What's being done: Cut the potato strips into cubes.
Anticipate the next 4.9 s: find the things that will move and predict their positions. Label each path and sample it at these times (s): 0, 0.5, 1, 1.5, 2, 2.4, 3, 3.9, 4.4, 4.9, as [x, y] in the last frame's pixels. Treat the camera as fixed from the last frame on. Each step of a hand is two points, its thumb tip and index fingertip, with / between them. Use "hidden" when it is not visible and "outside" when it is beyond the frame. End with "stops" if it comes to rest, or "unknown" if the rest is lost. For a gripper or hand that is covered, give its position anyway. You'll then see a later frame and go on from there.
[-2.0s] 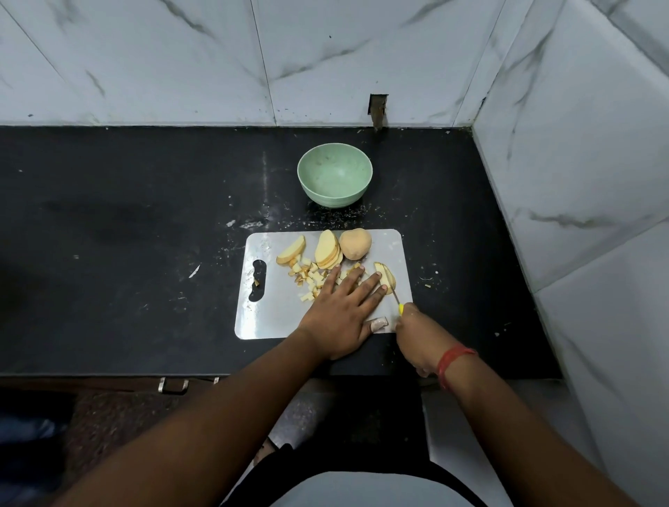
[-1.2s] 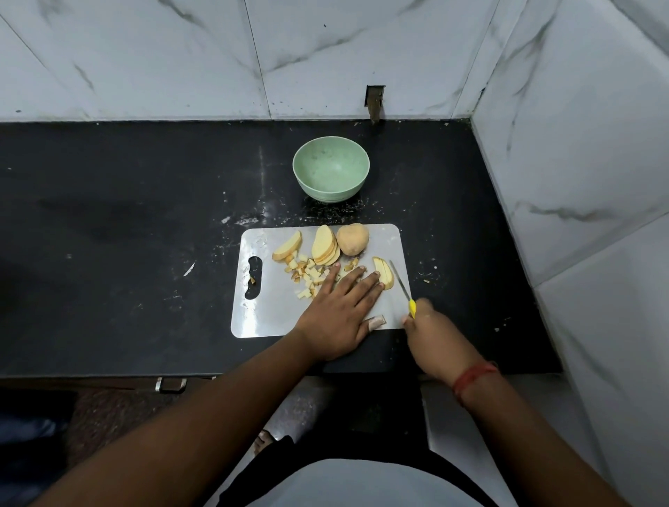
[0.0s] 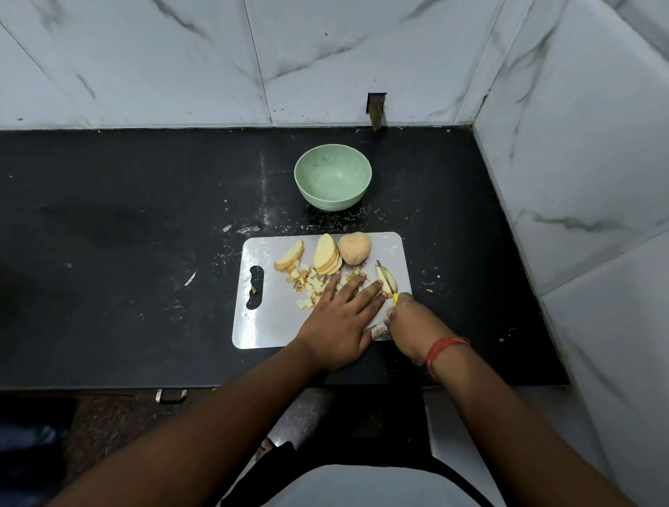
yellow-handled knife: [393, 294] [396, 298] [407, 320] [418, 334] [421, 323] [425, 317] [411, 318] [404, 313] [407, 317] [408, 328]
left hand: [376, 326]/[379, 292] [377, 326]/[378, 292] [379, 326]/[378, 292] [381, 326]/[380, 292] [389, 334]/[387, 291] [394, 322]/[382, 282] [389, 316]/[376, 283] [383, 312]/[375, 283] [379, 313]/[370, 284] [376, 313]/[370, 286]
right hand: [396, 310]/[398, 302] [391, 312]/[394, 305] [414, 317]/[407, 348] [415, 350]/[418, 347] [419, 339]/[427, 345] [419, 333]/[427, 342] [410, 333]/[414, 334] [403, 330]/[408, 331] [404, 333]/[409, 338] [406, 346]/[412, 348]

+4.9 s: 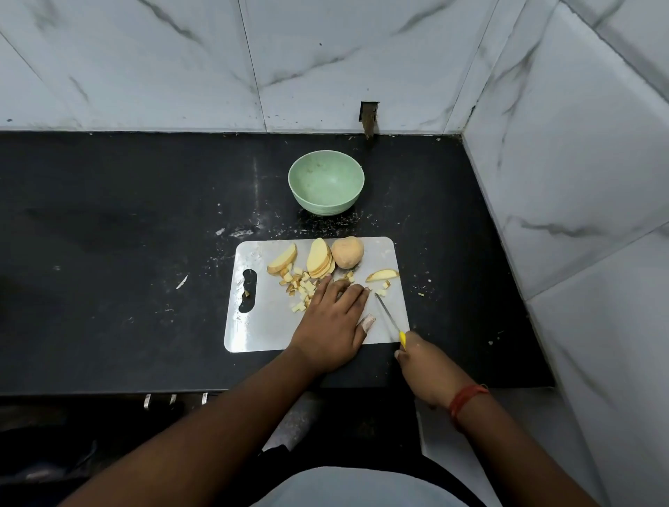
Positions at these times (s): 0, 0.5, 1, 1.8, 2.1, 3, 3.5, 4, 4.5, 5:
yellow-handled knife: [399, 331] [387, 322] [403, 334] [418, 316] [410, 307] [405, 308] [408, 312] [405, 318] [400, 318] [391, 307]
left hand: [369, 317]/[362, 289] [366, 317]/[360, 291] [364, 315]/[355, 288] [383, 314]/[373, 282] [388, 311]/[380, 281] [379, 314]/[368, 281] stops
right hand: [398, 349]/[403, 351] [392, 343]/[394, 336] [397, 349]/[403, 360] [410, 330]/[416, 340] [406, 319]/[408, 328] [403, 320]/[407, 324] [405, 326]/[410, 331] [405, 335]/[409, 337] [399, 335]/[402, 336] [393, 324]/[395, 323]

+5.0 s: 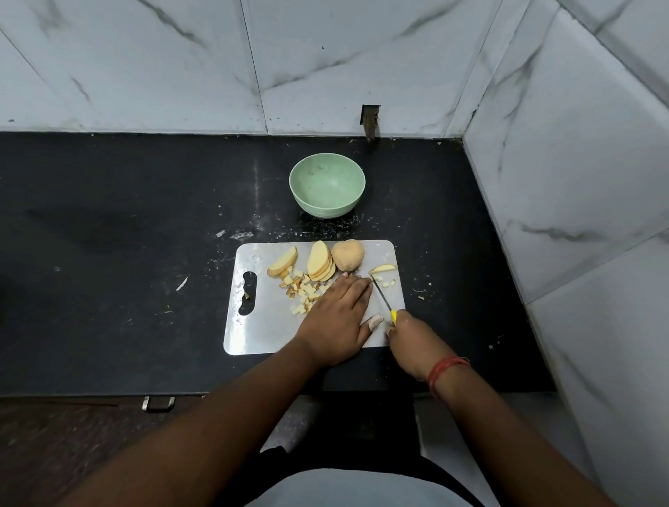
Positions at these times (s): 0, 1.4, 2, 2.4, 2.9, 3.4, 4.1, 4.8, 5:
yellow-handled knife: [391, 310] [424, 307] [412, 305] [405, 302] [411, 315] [404, 316] [402, 315] [399, 310] [396, 310]
potato slice in strips: [383, 271] [383, 268] [386, 276] [386, 277] [385, 276] [384, 278] [386, 280] [390, 285] [391, 284]
right hand: [393, 328]/[395, 327] [415, 320]/[421, 332] [409, 318]/[413, 327] [405, 320]/[409, 321] [412, 330]/[414, 334] [406, 334]/[408, 336] [401, 330]/[405, 332] [398, 323]/[403, 325] [397, 325]/[401, 325]

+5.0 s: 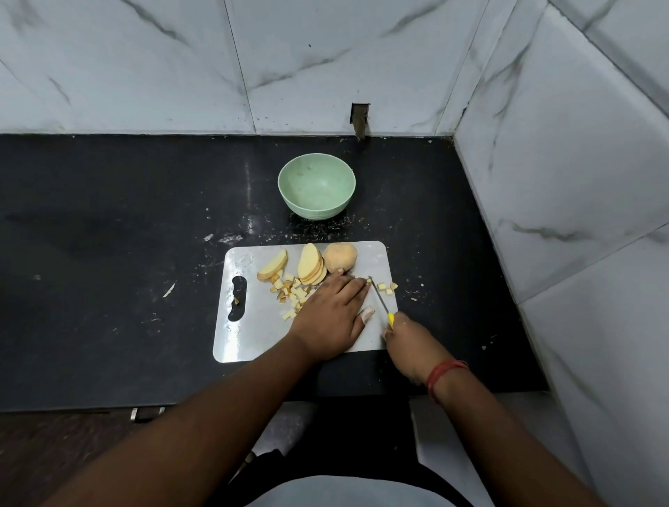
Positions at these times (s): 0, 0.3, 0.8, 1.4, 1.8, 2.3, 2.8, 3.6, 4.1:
yellow-handled knife: [389, 313] [396, 327] [437, 319] [426, 312] [399, 315] [387, 310] [383, 261] [393, 274] [409, 282]
half-moon potato slice: [273, 266] [273, 266] [273, 266] [273, 266] [275, 261] [277, 256] [262, 257] [313, 284] [370, 288]
left hand: [368, 306]/[363, 281] [367, 307]/[363, 282] [392, 307]/[386, 280] [368, 301]/[360, 278] [274, 266]/[262, 250] [277, 267]/[267, 254] [266, 267]/[257, 251] [315, 294]/[308, 270] [371, 297]/[364, 300]
right hand: [389, 328]/[394, 328] [391, 343]/[396, 349] [423, 332]/[428, 343] [412, 326]/[415, 340] [393, 332]/[394, 340] [383, 327]/[381, 333] [378, 281]/[371, 275] [375, 285]/[371, 277] [393, 295]/[386, 289]

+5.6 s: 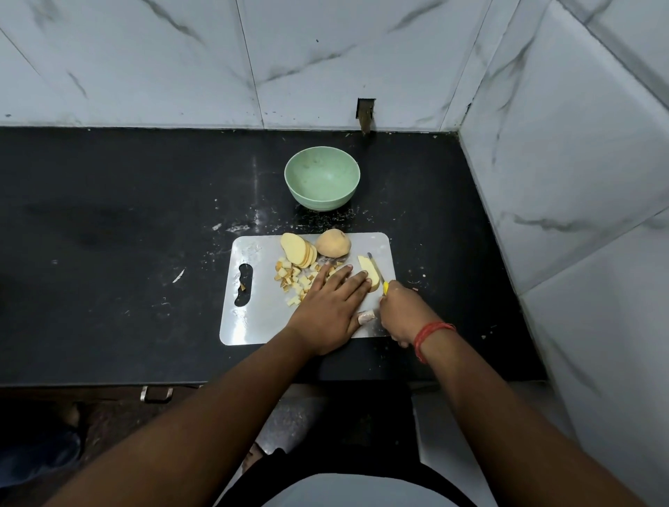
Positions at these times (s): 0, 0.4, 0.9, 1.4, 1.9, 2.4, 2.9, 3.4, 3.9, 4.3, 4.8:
yellow-handled knife: [384, 281] [381, 283] [390, 306] [404, 309] [382, 282] [381, 282] [379, 285] [388, 299] [400, 318] [408, 310] [380, 279]
right hand: [387, 301]/[388, 298] [387, 303]/[388, 299] [420, 291]/[391, 320] [392, 335]/[400, 337] [386, 301]/[391, 293] [387, 309]/[394, 290] [385, 320]/[389, 297] [399, 338]/[402, 313] [408, 342]/[410, 333] [413, 330]/[415, 332] [383, 301]/[383, 301]

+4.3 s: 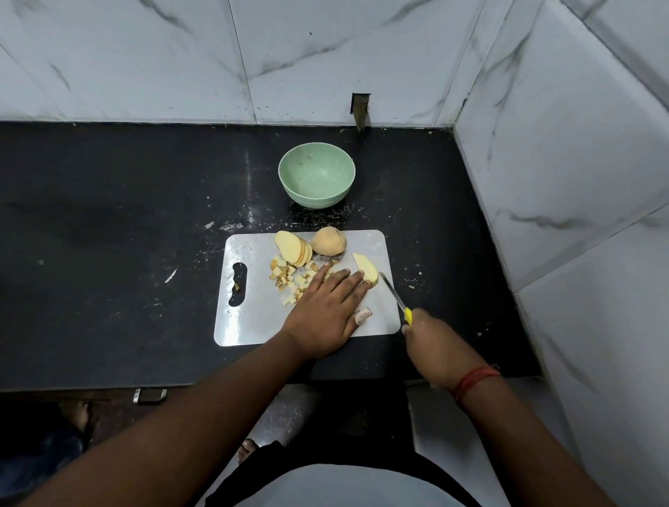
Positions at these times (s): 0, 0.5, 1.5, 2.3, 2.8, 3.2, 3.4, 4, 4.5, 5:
yellow-handled knife: [405, 308] [376, 278] [389, 300] [399, 314] [408, 316] [408, 308] [403, 309] [393, 308] [387, 304] [384, 305]
left hand: [364, 308]/[363, 281] [362, 310]/[363, 283] [365, 309]/[362, 284] [365, 308]/[363, 282] [371, 315]/[368, 280] [383, 303]/[372, 273] [371, 302]/[358, 272] [364, 304]/[353, 274] [364, 305]/[354, 274] [361, 306]/[349, 276]
right hand: [410, 329]/[412, 331] [379, 300]/[379, 300] [398, 326]/[401, 311] [410, 346]/[409, 324] [418, 340]/[417, 333] [410, 323]/[415, 327] [407, 326]/[409, 327] [402, 334]/[402, 319] [400, 330]/[398, 317] [400, 328]/[395, 317]

